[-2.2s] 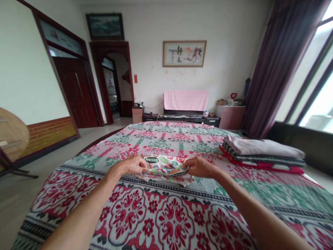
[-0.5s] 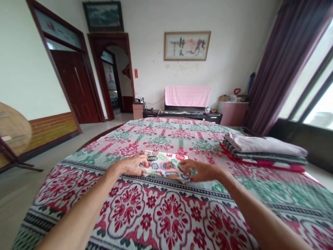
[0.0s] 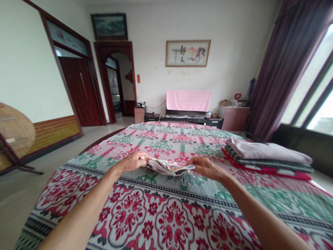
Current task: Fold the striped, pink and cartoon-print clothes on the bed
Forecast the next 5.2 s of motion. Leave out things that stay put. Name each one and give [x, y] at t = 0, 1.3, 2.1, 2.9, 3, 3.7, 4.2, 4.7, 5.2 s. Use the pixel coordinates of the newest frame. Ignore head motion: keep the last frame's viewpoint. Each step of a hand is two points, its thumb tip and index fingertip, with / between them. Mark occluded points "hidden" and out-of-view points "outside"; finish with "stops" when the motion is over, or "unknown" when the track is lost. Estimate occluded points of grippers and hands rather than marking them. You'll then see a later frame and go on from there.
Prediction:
cartoon-print shirt: [169, 168] [169, 175] [182, 169] [191, 163] [200, 152] [256, 139] [259, 144] [264, 146] [264, 146]
left hand: [147, 163]/[149, 163] [152, 158]/[154, 158] [171, 154]/[164, 149] [174, 155]/[172, 144] [180, 148]/[181, 142] [236, 138]/[234, 132] [239, 152]/[238, 143] [174, 161]/[176, 162] [156, 158]/[157, 158]

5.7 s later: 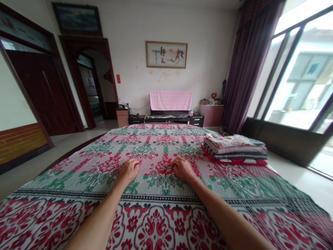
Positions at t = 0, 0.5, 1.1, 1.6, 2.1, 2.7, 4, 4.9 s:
cartoon-print shirt: [233, 141] [233, 141] [233, 141] [233, 141] [233, 141] hidden [224, 138] [166, 144]
pale pink shirt: [237, 149] [237, 149] [237, 149] [237, 149] [237, 149] hidden [226, 145] [167, 154]
black-and-white striped sweater: [238, 156] [238, 156] [238, 156] [238, 156] [238, 156] hidden [228, 153] [166, 161]
folded red and magenta clothing: [238, 162] [238, 162] [238, 162] [238, 162] [238, 162] hidden [235, 161] [198, 157]
left hand: [137, 165]/[140, 164] [137, 165]/[139, 164] [137, 165]/[138, 165] [136, 165]/[137, 165] [137, 165]/[138, 165] [137, 165]/[138, 165] [137, 165]/[138, 164] [135, 160]/[136, 158]
right hand: [176, 166]/[172, 168] [176, 166]/[172, 168] [184, 160]/[178, 158] [222, 153]/[223, 149] [223, 154]/[222, 156] unknown

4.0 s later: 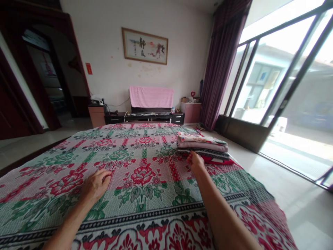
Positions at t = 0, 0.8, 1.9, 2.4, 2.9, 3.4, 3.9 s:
cartoon-print shirt: [200, 139] [139, 153] [137, 166] [134, 166] [135, 166] [138, 167] [139, 165]
pale pink shirt: [202, 146] [141, 164] stops
black-and-white striped sweater: [204, 153] [139, 174] [173, 161] stops
folded red and magenta clothing: [210, 160] [175, 164] [180, 163] stops
left hand: [109, 176]/[111, 174] [105, 171]/[108, 167] [114, 165]/[112, 159] [113, 166]/[115, 167] [122, 175]/[124, 177] [123, 176]/[128, 175] [132, 169]/[133, 170]
right hand: [190, 150]/[192, 153] [144, 166]/[145, 173] [147, 175]/[142, 180] [146, 172]/[141, 171] [154, 161]/[145, 148] [155, 159]/[147, 155] [150, 157]/[145, 153]

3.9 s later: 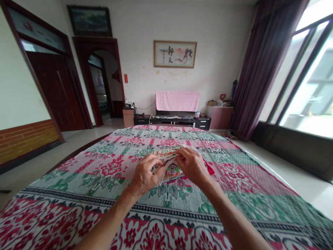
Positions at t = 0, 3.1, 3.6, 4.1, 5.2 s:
cartoon-print shirt: [170, 164] [79, 159] [103, 158] stops
left hand: [163, 166]/[163, 167] [56, 173]/[49, 180] [95, 160]/[99, 153] [152, 153]/[152, 151] [166, 168]/[165, 163]
right hand: [178, 158]/[174, 154] [181, 162]/[177, 160] [180, 161]/[177, 160] [181, 162]/[178, 163] [181, 161]/[177, 157]

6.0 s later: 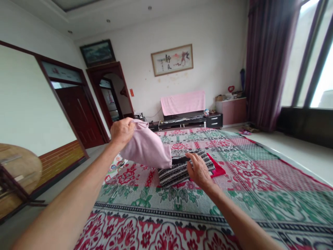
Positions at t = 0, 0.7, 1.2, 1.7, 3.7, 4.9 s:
pale pink shirt: [145, 146] [124, 155] [129, 168] hidden hidden [105, 170]
left hand: [133, 123]/[134, 122] [101, 111]/[101, 109] [118, 139]/[119, 139] unknown
right hand: [189, 162]/[186, 155] [188, 166]/[184, 163] [187, 166]/[183, 165] [187, 167]/[184, 166] [188, 167]/[184, 166] [190, 168]/[186, 158]

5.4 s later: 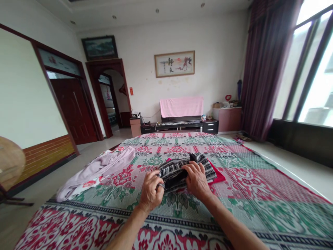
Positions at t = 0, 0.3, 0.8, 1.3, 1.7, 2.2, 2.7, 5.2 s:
black-and-white striped sweater: [178, 172] [177, 173] [181, 171] [179, 174] [176, 176] [174, 173] [169, 175] [108, 156]
left hand: [159, 185]/[163, 185] [154, 183]/[158, 181] [171, 185]/[170, 174] [168, 183]/[169, 184] [155, 174]/[159, 172] [172, 186]/[170, 179] [150, 169]/[151, 170] [71, 176]/[76, 173]
right hand: [189, 175]/[182, 168] [188, 171]/[184, 168] [178, 175]/[173, 173] [177, 174]/[172, 171] [182, 186]/[177, 178] [181, 171]/[175, 168] [183, 164]/[180, 162] [185, 178]/[182, 173]

